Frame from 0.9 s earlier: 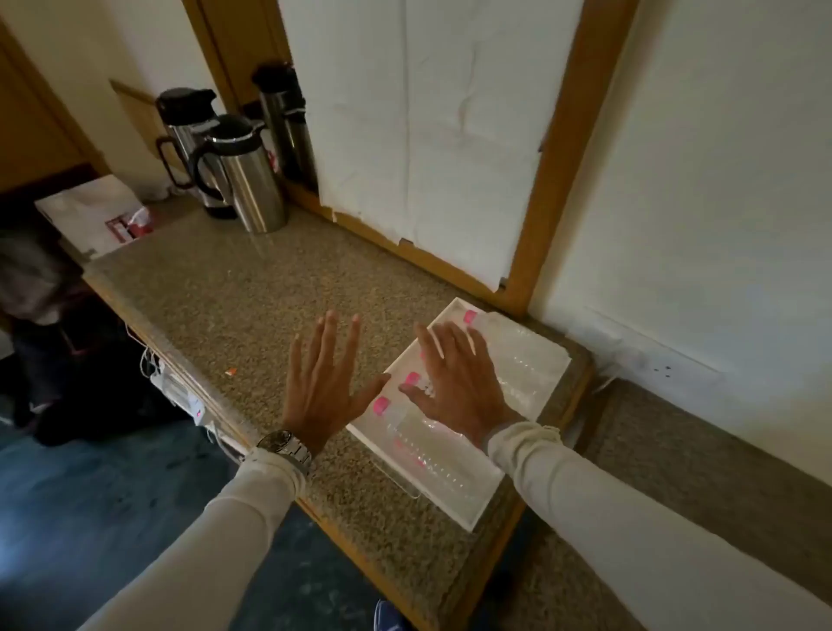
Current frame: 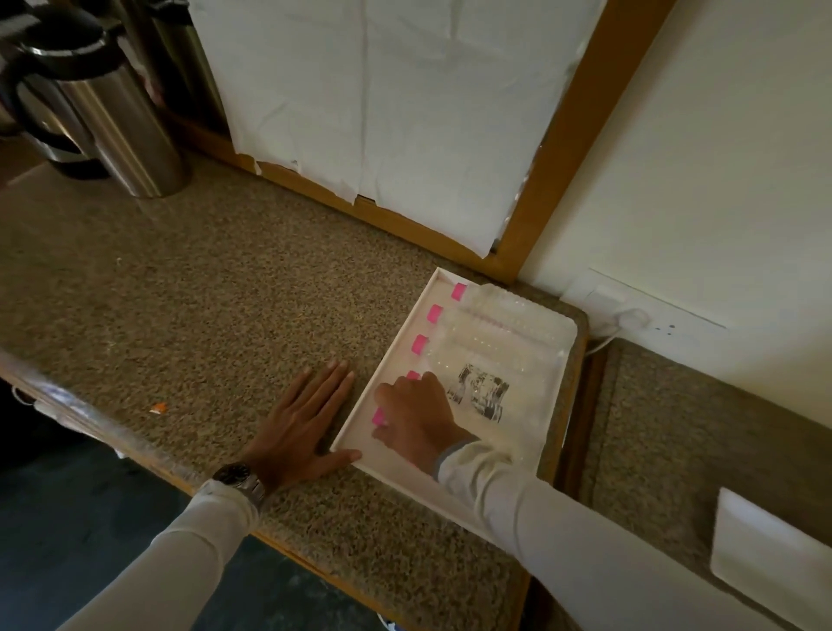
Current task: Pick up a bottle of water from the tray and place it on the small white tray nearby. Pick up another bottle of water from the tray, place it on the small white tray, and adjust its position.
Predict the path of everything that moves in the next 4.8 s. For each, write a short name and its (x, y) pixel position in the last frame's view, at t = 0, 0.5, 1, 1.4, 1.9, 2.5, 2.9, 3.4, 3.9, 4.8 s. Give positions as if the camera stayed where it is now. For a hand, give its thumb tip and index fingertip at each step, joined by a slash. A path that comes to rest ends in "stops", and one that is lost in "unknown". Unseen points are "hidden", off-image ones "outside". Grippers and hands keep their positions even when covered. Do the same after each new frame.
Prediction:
clear water bottle with pink cap: (438, 453) (446, 449) (504, 431) (731, 446) outside (803, 559) (818, 559) (825, 561) stops
left hand: (363, 450)/(349, 376) (360, 447)/(350, 383) (442, 445)/(413, 360) (632, 496)/(603, 403) (728, 571)/(691, 471) (713, 578)/(679, 484) (716, 584)/(681, 481) (682, 526)/(655, 422) (434, 425)/(397, 343) (348, 480)/(341, 385)
right hand: (372, 419)/(382, 402) (390, 416)/(400, 404) (545, 394)/(558, 336) outside outside outside outside outside (452, 408)/(449, 384) (411, 389)/(401, 379)

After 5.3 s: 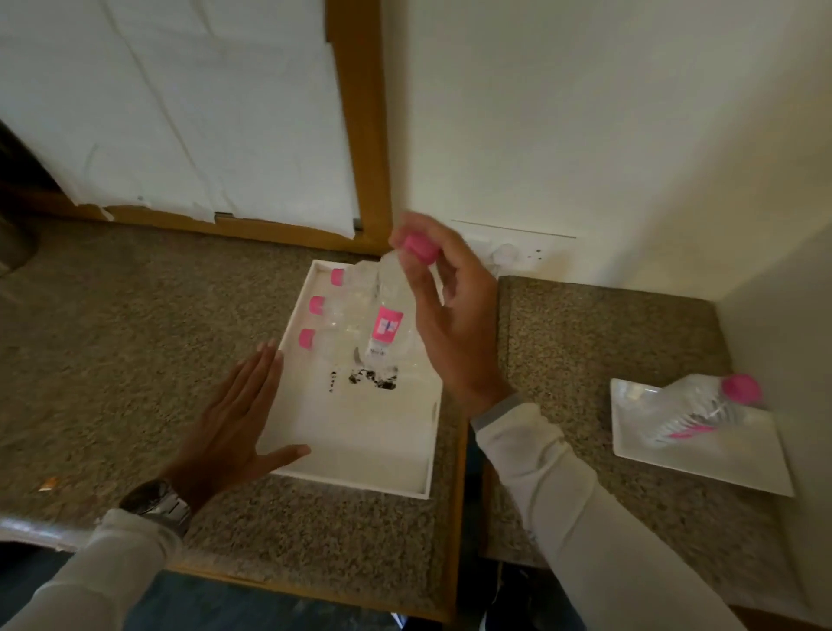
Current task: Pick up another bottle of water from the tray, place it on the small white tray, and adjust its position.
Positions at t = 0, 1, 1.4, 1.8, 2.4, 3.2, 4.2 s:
clear water bottle with pink cap: (685, 410) (685, 410) (685, 410) (685, 410) (685, 410) (660, 415) (592, 405)
clear water bottle with pink cap: (393, 308) outside (792, 413) (783, 419) (798, 425) (744, 427) (673, 420)
small white rectangular tray: (698, 436) (698, 436) (698, 436) (698, 436) (698, 436) (694, 437) (632, 427)
left hand: (311, 442)/(278, 354) (633, 453)/(590, 367) (627, 478)/(581, 397) (621, 478)/(581, 396) (632, 440)/(592, 405) (622, 411)/(637, 404) (563, 403)/(566, 409)
right hand: (413, 252)/(414, 216) outside outside/(824, 356) (822, 398)/(808, 375) (827, 404)/(822, 379) (785, 411)/(755, 414) (718, 401)/(700, 415)

